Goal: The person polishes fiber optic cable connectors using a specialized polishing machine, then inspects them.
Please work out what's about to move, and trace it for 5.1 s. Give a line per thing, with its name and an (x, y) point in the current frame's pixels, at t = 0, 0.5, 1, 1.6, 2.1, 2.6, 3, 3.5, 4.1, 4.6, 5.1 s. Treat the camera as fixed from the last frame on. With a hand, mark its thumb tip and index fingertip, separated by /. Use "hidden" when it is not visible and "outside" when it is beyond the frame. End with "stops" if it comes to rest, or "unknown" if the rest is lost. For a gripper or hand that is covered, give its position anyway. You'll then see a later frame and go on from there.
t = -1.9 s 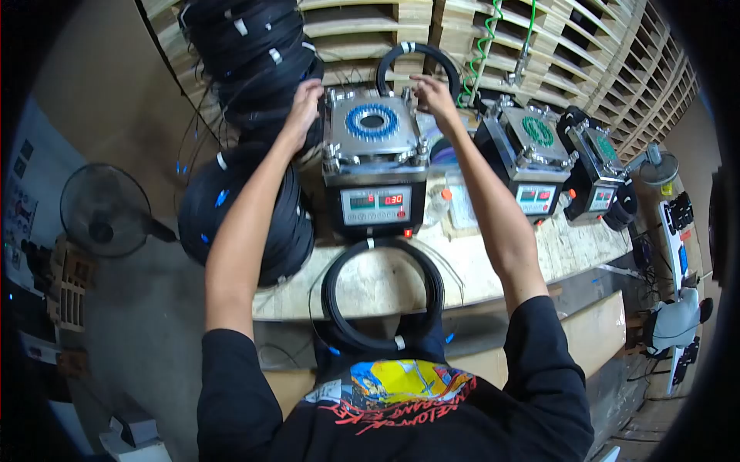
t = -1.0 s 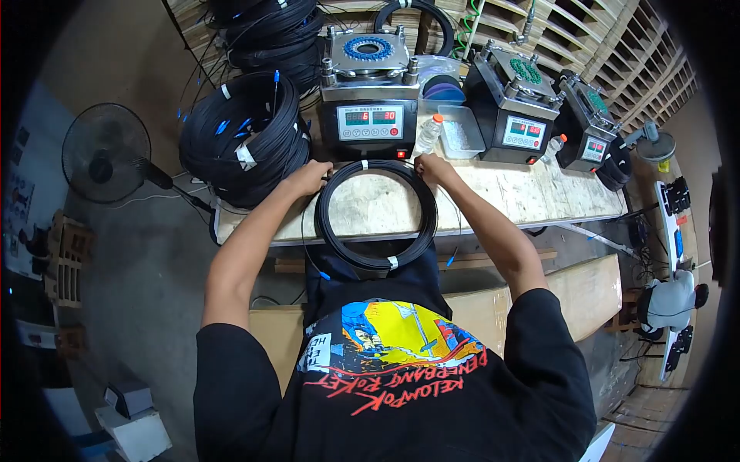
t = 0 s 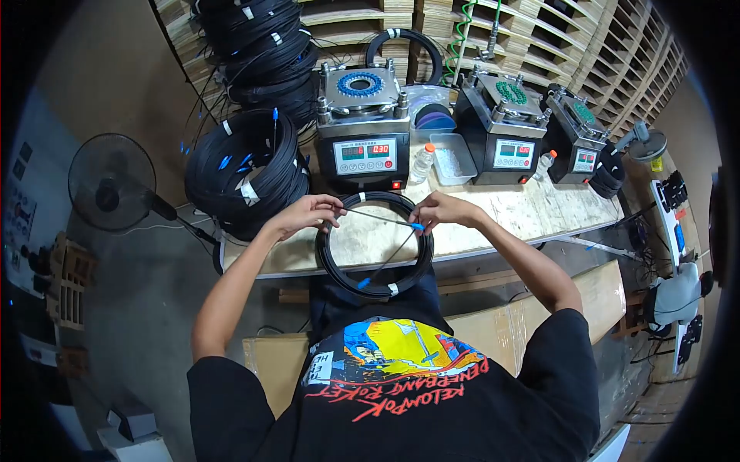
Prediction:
black fiber cable coil with blue connectors: (375, 245) (373, 239) (371, 224) (371, 215) (373, 213) (372, 212) (387, 216) (401, 216) (400, 217) (383, 214) (366, 208)
left hand: (334, 212)/(341, 207) (347, 180)/(347, 176) (366, 146)/(369, 135) (370, 145)/(371, 151) (368, 142)/(383, 147) (363, 142)/(381, 152) (362, 153)/(374, 154) (368, 178)/(380, 177) (366, 180)/(379, 183) (370, 180)/(383, 185) (377, 176)/(389, 182)
right hand: (416, 216)/(414, 225) (398, 217)/(397, 213) (381, 146)/(376, 154) (371, 170)/(367, 169) (369, 178)/(365, 176) (368, 181)/(366, 182) (395, 175)/(389, 178) (447, 180)/(446, 172) (452, 168)/(451, 167) (439, 143)/(435, 140) (389, 158)/(382, 155)

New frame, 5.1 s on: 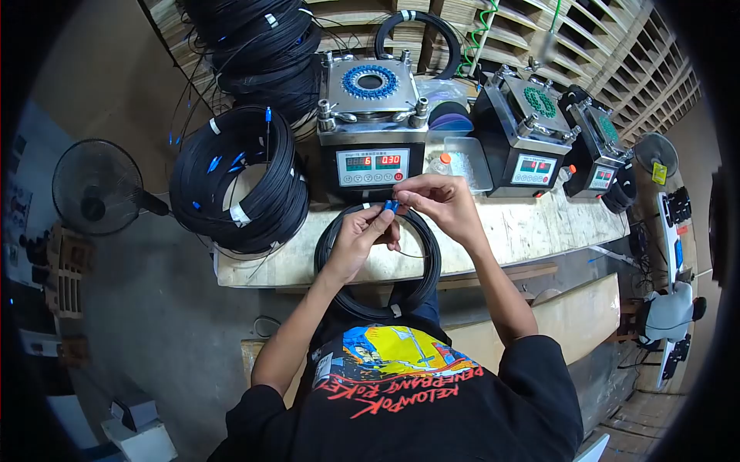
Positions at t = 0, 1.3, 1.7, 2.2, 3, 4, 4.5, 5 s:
black fiber cable coil with blue connectors: (377, 261) (377, 259) (392, 254) (410, 258) (410, 258) (375, 260) stops
left hand: (390, 214)/(403, 217) (388, 211)/(402, 221) (390, 207)/(403, 212) (365, 209)/(377, 213) (366, 206)/(378, 210) (382, 211)/(396, 217) stops
right hand: (406, 195)/(398, 188) (406, 207)/(398, 196) (442, 167)/(436, 155) (458, 185)/(459, 178) (471, 166)/(470, 161) (398, 195)/(387, 188) (395, 185)/(392, 179) (391, 193)/(391, 193)

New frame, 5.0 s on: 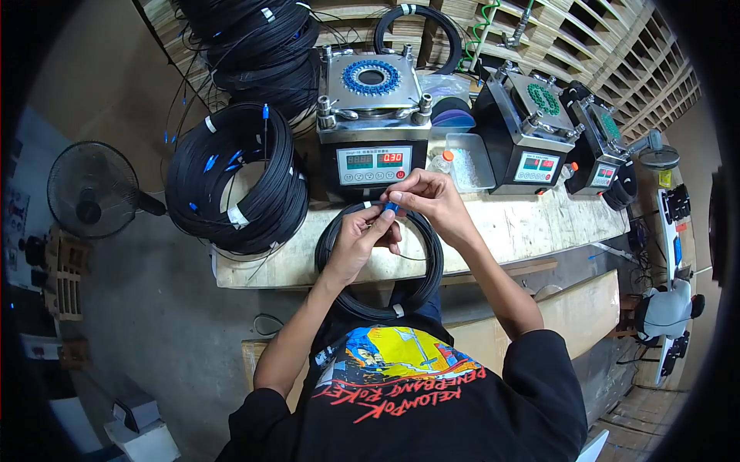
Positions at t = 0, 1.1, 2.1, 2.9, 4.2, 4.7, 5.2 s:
black fiber cable coil with blue connectors: (379, 262) (381, 261) (381, 267) (383, 268) (385, 259) (210, 192) (205, 154)
left hand: (390, 212)/(402, 220) (386, 211)/(398, 218) (382, 240)/(397, 240) (379, 308)/(382, 301) (363, 262)/(372, 204) (137, 123)/(132, 89) (176, 107)/(176, 108)
right hand: (396, 195)/(395, 194) (395, 208)/(388, 198) (404, 272)/(406, 265) (409, 301)/(404, 295) (422, 256)/(416, 226) (230, 83)/(214, 39) (207, 94)/(206, 83)

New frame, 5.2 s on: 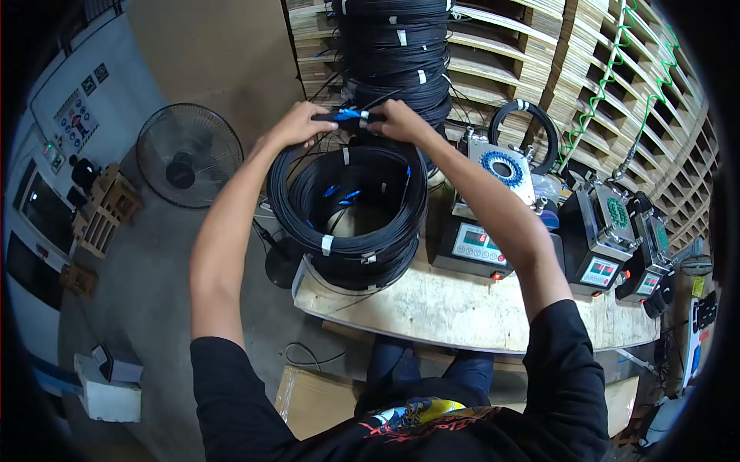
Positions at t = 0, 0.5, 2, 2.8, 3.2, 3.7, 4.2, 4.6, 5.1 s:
black fiber cable coil with blue connectors: (347, 182) (354, 196) (354, 196) (355, 196) (354, 195) (355, 194) (355, 193) (355, 192) (395, 217)
left hand: (336, 127)/(331, 127) (340, 150)/(335, 141) (317, 174)/(313, 147) (317, 176)/(317, 156) (321, 171)/(316, 154) (322, 170)/(316, 154) (317, 172)/(314, 159) (324, 160)/(320, 141) (550, 208)/(551, 202)
right hand: (369, 130)/(367, 119) (367, 148)/(368, 136) (395, 167)/(383, 137) (393, 169)/(386, 140) (393, 162)/(388, 145) (389, 165)/(387, 141) (392, 164)/(386, 141) (395, 164)/(389, 137) (571, 240)/(558, 219)

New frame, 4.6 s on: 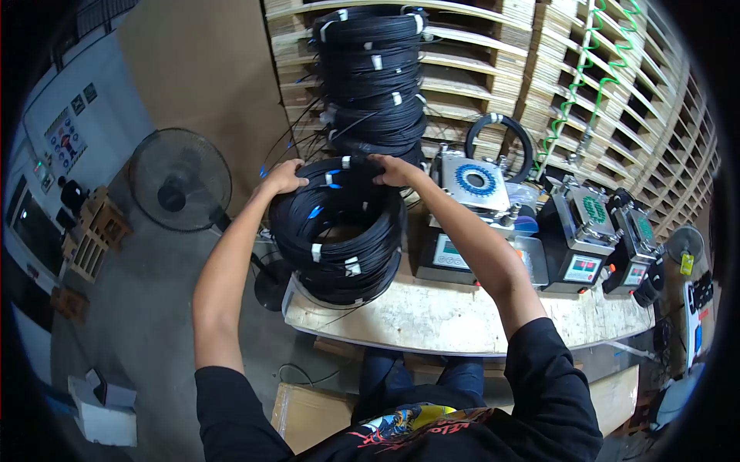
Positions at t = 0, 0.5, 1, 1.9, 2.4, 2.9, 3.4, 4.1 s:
black fiber cable coil with blue connectors: (338, 211) (380, 228) stops
black fiber cable coil with blue connectors: hidden hidden (634, 212) (634, 212) (629, 213) (653, 180) (697, 215) (670, 274)
left hand: (308, 182)/(303, 164) (519, 210)/(521, 204) (637, 238)/(638, 241) (632, 193)/(628, 193) (622, 206)/(615, 205) (653, 168)/(647, 158) (699, 200)/(697, 188) (678, 254)/(679, 240)
right hand: (374, 182)/(367, 158) (544, 238)/(529, 219) (654, 284)/(651, 272) (652, 228)/(652, 226) (641, 223)/(646, 218) (661, 199)/(663, 196) (707, 214)/(710, 210) (681, 252)/(683, 238)

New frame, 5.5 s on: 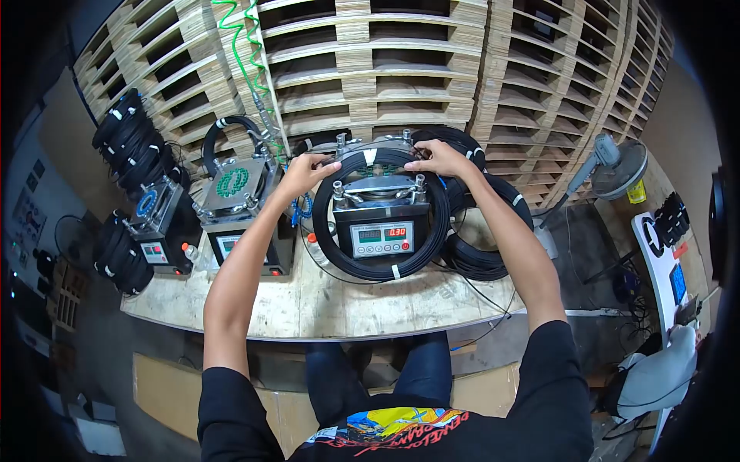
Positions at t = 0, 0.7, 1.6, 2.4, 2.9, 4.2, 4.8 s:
black fiber cable coil with blue connectors: (380, 215) (381, 216) (382, 221) (384, 223) (380, 234) (383, 232) (387, 234)
left hand: (339, 165)/(330, 164) (299, 157)/(304, 150) (325, 241)/(329, 213) (385, 247)/(379, 246) (380, 241)/(378, 222) (398, 272)/(401, 262) (374, 234)/(377, 239)
right hand: (406, 167)/(414, 159) (439, 135)/(436, 127) (443, 220)/(440, 209) (387, 215)/(371, 218) (384, 261)/(370, 268) (399, 293)/(387, 304) (411, 285)/(397, 297)

